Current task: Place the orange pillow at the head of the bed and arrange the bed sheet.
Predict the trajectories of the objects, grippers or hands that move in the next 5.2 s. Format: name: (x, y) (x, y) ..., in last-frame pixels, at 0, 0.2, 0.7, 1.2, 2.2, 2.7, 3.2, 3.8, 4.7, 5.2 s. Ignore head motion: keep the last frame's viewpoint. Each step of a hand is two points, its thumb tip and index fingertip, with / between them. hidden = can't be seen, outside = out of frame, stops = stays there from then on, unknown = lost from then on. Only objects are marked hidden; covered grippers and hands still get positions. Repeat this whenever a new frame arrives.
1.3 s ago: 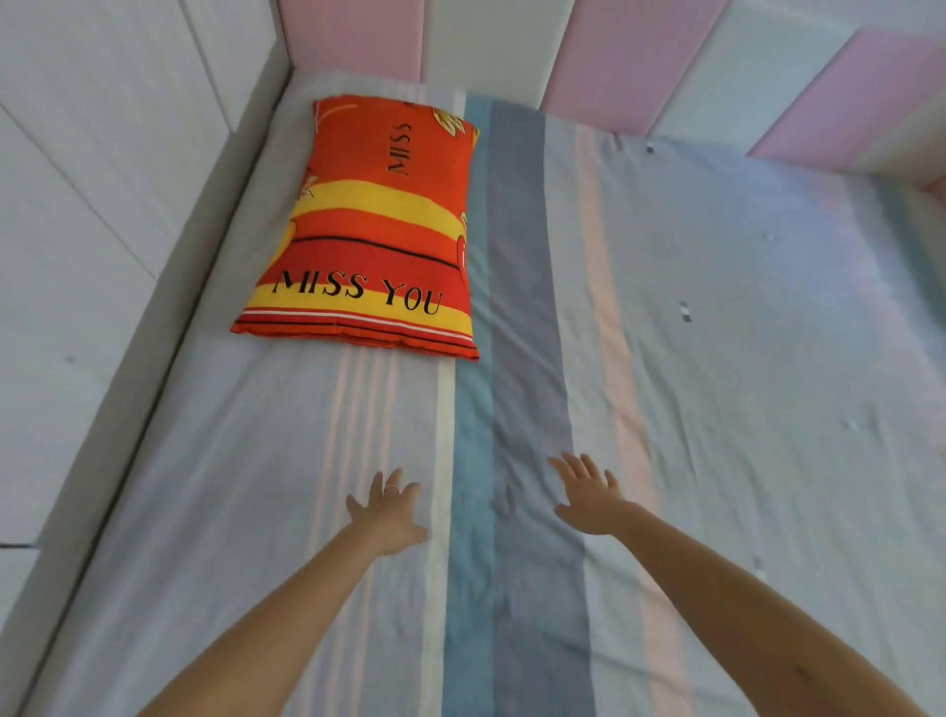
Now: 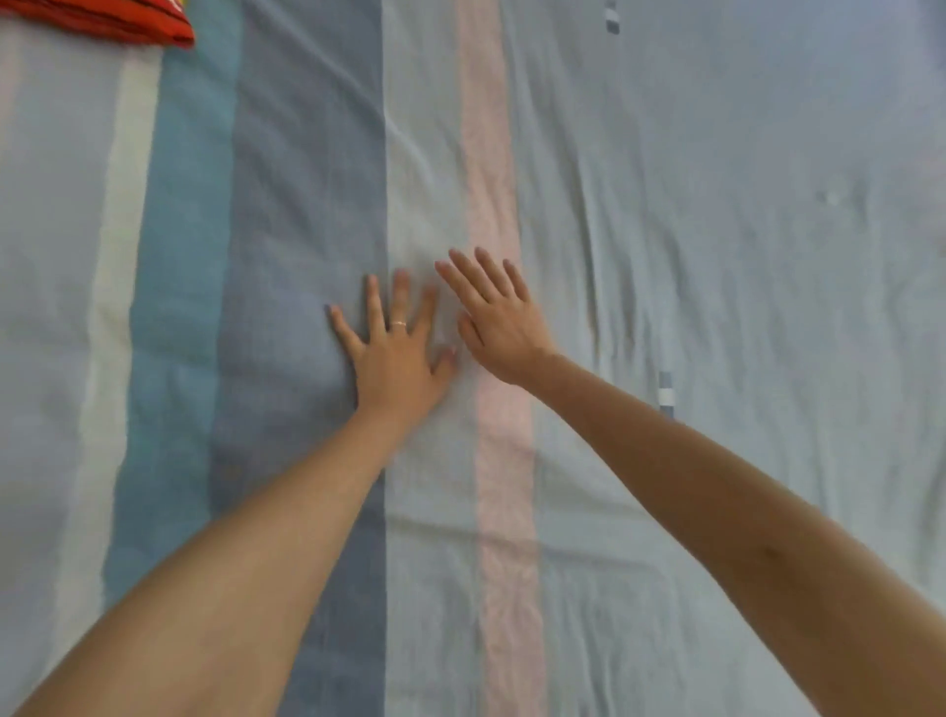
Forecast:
striped pastel bed sheet: (503, 222) (543, 317) (627, 394) (592, 467) (761, 449) (935, 441) (843, 395) (819, 394) outside outside
left hand: (446, 347)/(431, 290) (518, 540)/(528, 470) (507, 487)/(499, 433) outside/(338, 659) (781, 630)/(738, 569) outside/(878, 524) (855, 548)/(820, 499) (902, 385)/(887, 345) outside outside
right hand: (459, 311)/(444, 267) (662, 339)/(689, 313) (673, 490)/(702, 441) outside (925, 578)/(934, 536) outside (838, 414)/(823, 364) outside outside outside

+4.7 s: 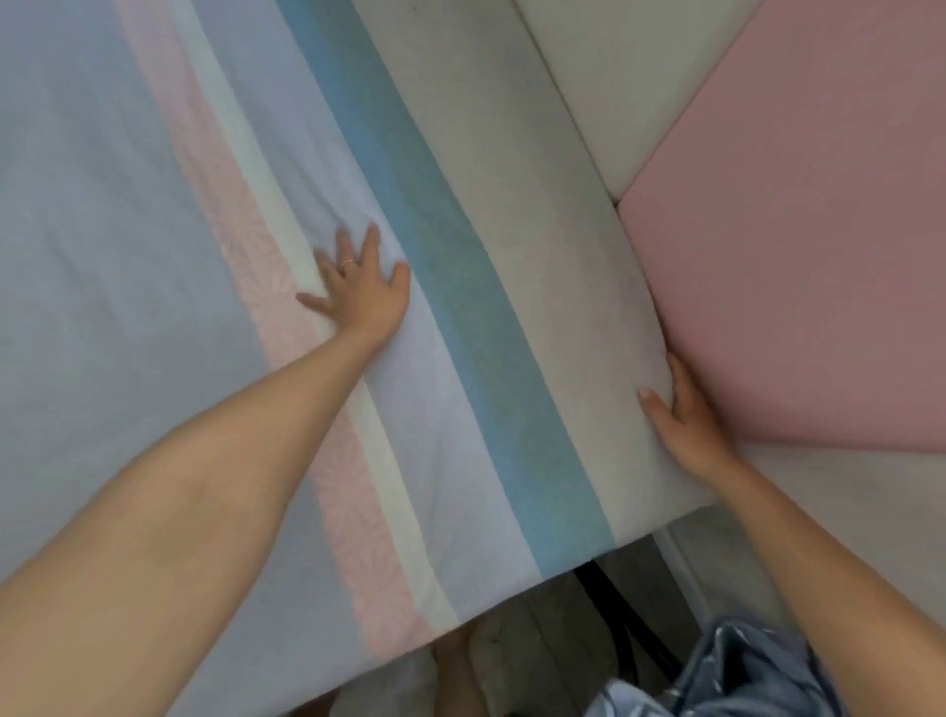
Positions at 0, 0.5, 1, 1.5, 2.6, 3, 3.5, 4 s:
striped pastel bed sheet: (266, 310) (358, 332) (413, 210) (421, 177) (413, 197) (420, 226) (431, 285) (332, 327)
left hand: (396, 262)/(367, 226) (717, 449)/(728, 432) (616, 256)/(622, 255) (608, 223)/(615, 203) (666, 307)/(636, 296) (674, 356)/(637, 331) (690, 391)/(678, 383) (481, 448)/(492, 394)
right hand: (634, 387)/(660, 354) (675, 426)/(673, 422) (673, 344)/(665, 350) (650, 310)/(653, 310) (627, 397)/(653, 348) (632, 413)/(653, 390) (681, 464)/(692, 451) (699, 464)/(755, 448)

